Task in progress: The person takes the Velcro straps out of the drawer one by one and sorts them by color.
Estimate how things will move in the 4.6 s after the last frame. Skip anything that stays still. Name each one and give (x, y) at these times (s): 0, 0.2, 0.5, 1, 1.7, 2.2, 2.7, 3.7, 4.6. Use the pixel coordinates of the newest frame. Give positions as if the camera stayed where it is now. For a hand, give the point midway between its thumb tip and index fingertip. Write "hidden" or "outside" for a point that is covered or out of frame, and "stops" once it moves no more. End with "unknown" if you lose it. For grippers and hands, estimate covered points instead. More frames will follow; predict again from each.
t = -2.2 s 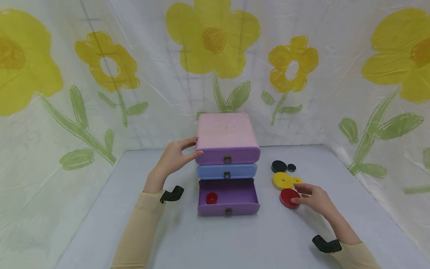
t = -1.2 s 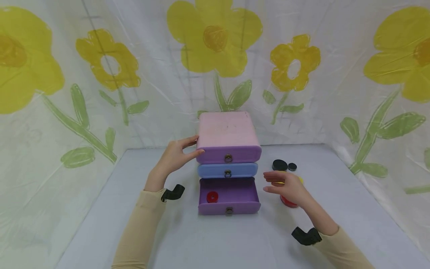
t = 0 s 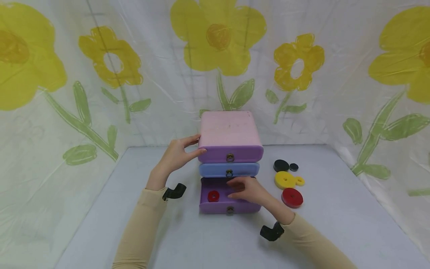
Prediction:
small red Velcro strap roll: (214, 196) (214, 196) (214, 196) (214, 196) (214, 195) (213, 196) (214, 195) (228, 190) (253, 185)
right hand: (225, 190) (220, 192) (215, 194) (212, 195) (211, 196) (211, 197) (211, 196) (225, 191) (252, 186)

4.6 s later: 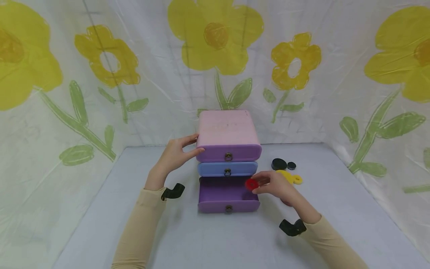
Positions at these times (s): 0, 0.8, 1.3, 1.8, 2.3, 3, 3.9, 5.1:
small red Velcro strap roll: (251, 184) (274, 184) (286, 183) (296, 186) (306, 188) (307, 193) (305, 194) hidden
right hand: (250, 185) (272, 184) (283, 185) (294, 187) (304, 189) (305, 194) (303, 195) (284, 184)

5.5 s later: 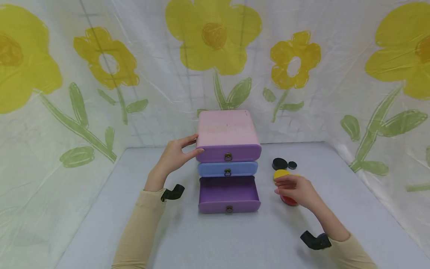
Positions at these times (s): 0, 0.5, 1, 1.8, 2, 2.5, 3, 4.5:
purple plastic drawer: (228, 199) (228, 199) (228, 199) (228, 199) (228, 199) (228, 200) (229, 198) (226, 186)
right hand: (272, 185) (259, 191) (247, 200) (235, 216) (233, 217) (229, 218) (229, 214) (226, 196)

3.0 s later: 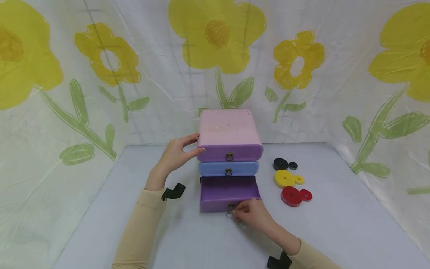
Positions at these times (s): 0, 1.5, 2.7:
purple plastic drawer: (230, 198) (227, 186) hidden
right hand: (230, 214) (226, 195) unknown

